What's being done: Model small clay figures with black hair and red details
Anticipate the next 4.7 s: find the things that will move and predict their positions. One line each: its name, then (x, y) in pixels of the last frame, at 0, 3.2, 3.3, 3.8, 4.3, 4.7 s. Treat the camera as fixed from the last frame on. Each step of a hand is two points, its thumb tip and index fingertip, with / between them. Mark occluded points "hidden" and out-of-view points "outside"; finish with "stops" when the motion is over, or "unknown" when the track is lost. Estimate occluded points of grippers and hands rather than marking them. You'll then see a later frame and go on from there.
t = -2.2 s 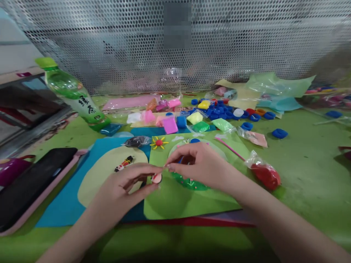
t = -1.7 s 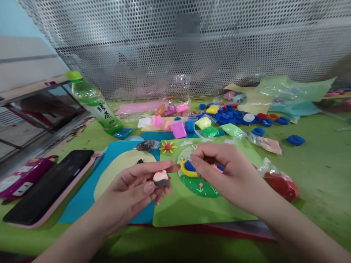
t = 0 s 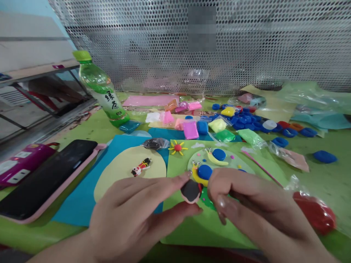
small clay doll head with black hair: (191, 191) (198, 215) (201, 215) (202, 212) (203, 208) (203, 206)
left hand: (208, 201)/(186, 180) (198, 228)/(196, 198) (206, 227)/(200, 198) (203, 236)/(205, 194) (203, 224)/(203, 192) (209, 227)/(203, 196)
right hand: (213, 194)/(223, 219) (208, 228)/(213, 231) (215, 221)/(218, 232) (217, 218)/(215, 230) (212, 214)/(212, 224) (207, 214)/(213, 224)

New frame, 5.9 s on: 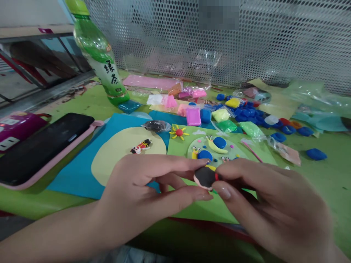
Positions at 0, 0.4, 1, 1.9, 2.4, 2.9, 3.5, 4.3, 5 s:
small clay doll head with black hair: (205, 178) (204, 175) (201, 173) (199, 170) (194, 175) (196, 174) (184, 180) (171, 178) (171, 178)
clear plastic bag of black clay: (156, 126) (156, 126) (156, 126) (156, 126) (156, 126) (156, 126) (156, 126) (166, 128) (195, 151)
left hand: (212, 198)/(215, 177) (204, 196)/(211, 166) (204, 181)/(206, 164) (194, 170)/(202, 158) (206, 180)/(194, 169) (198, 182)/(203, 165) (176, 183)/(185, 174) (169, 133)/(174, 121) (190, 161)/(195, 141)
right hand: (210, 182)/(224, 202) (211, 175)/(217, 193) (213, 172)/(221, 193) (212, 169)/(218, 192) (208, 171)/(207, 185) (208, 174)/(206, 185) (203, 164)/(203, 175) (199, 150)/(190, 149) (201, 153)/(197, 154)

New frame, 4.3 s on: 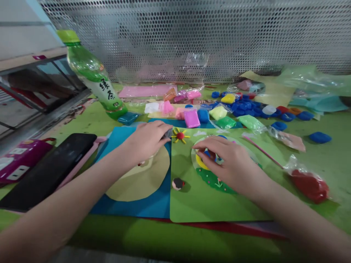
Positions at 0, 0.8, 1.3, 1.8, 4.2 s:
small clay doll head with black hair: (178, 184) (178, 184) (178, 184) (178, 184) (193, 186)
clear plastic bag of black clay: (166, 134) (187, 159) (187, 161) (161, 141) (158, 143)
left hand: (170, 138)/(173, 126) (194, 164)/(196, 143) (197, 161)/(196, 143) (166, 139)/(166, 122) (188, 192)/(186, 169)
right hand: (201, 151)/(193, 151) (204, 155)/(200, 156) (200, 156)/(199, 161) (201, 149)/(200, 154) unknown

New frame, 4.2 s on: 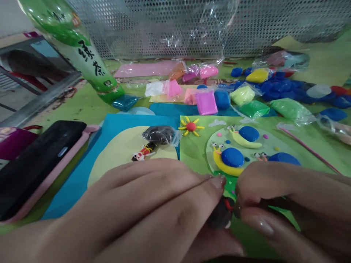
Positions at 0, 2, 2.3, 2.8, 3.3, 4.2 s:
small clay doll head with black hair: hidden hidden hidden (224, 217) (235, 187) (219, 190)

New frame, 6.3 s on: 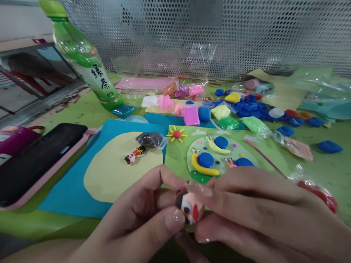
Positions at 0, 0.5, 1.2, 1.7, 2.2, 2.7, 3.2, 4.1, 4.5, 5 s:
small clay doll head with black hair: (190, 207) (192, 210) (184, 180) (180, 173) (182, 175) (183, 177) (186, 190) (185, 206) stops
left hand: (183, 214)/(192, 202) (187, 218)/(198, 209) (187, 184)/(190, 175) (175, 169)/(191, 159) (188, 187)/(195, 158) (184, 188)/(198, 162) (183, 198)/(188, 178) (180, 203)/(182, 195) (186, 213)/(186, 193) (191, 211)/(186, 186)

